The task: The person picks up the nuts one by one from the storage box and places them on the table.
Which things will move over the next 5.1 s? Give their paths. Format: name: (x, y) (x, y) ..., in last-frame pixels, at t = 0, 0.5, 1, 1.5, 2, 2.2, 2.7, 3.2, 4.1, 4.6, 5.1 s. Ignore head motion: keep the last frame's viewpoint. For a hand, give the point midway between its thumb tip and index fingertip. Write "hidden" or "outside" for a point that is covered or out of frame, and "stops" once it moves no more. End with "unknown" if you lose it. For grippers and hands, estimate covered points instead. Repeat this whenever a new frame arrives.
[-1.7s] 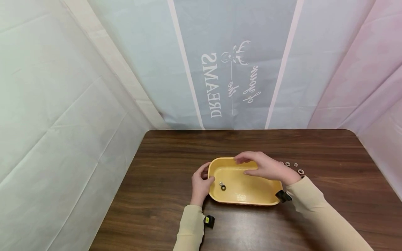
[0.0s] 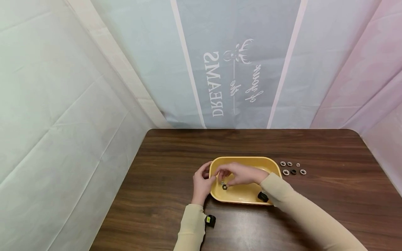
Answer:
black nut: (225, 187) (225, 187) (226, 187) (227, 188) (228, 185) (228, 183) (233, 177) (242, 172) (262, 169) (271, 170) (283, 172)
right hand: (224, 183) (227, 188) (228, 188) (229, 188) (230, 185) (230, 182) (234, 176) (243, 171) (263, 167) (273, 168) (285, 170)

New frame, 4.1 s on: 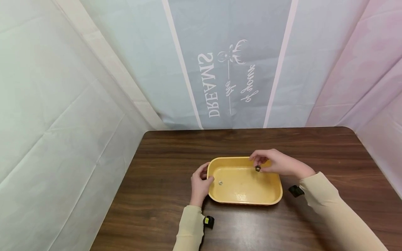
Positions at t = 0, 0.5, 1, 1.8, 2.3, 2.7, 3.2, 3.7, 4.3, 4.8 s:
black nut: (258, 168) (268, 169) (279, 170) (287, 178) (287, 181) stops
right hand: (259, 166) (269, 167) (282, 168) (292, 176) (291, 180) (290, 182) unknown

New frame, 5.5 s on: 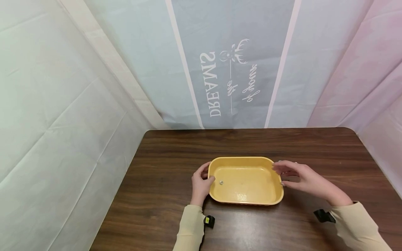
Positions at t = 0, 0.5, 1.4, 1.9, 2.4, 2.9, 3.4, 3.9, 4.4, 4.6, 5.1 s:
right hand: (282, 176) (270, 174) (245, 168) (235, 169) (231, 172) (226, 178) (223, 182) stops

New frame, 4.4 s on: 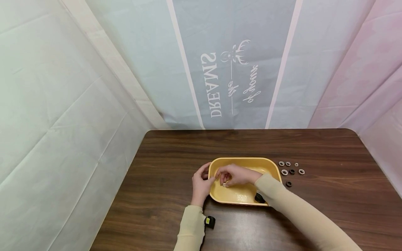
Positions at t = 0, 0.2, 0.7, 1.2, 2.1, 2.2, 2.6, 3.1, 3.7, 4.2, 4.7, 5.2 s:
small silver nut: (224, 185) (225, 185) (225, 185) (226, 183) (233, 174) (234, 173) (239, 172) (250, 171) (260, 169) (274, 170) (286, 173) (296, 179)
right hand: (225, 184) (225, 184) (224, 184) (224, 182) (232, 171) (233, 170) (238, 169) (249, 167) (260, 166) (276, 167) (289, 170) (298, 176)

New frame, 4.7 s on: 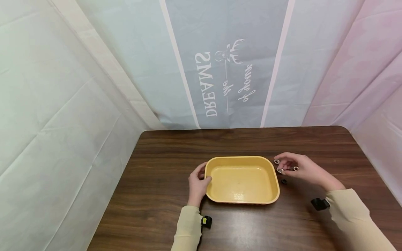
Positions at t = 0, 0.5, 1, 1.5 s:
small silver nut: (281, 171) (291, 177) (293, 180) (293, 181)
right hand: (284, 168) (293, 174) (296, 177) (295, 178)

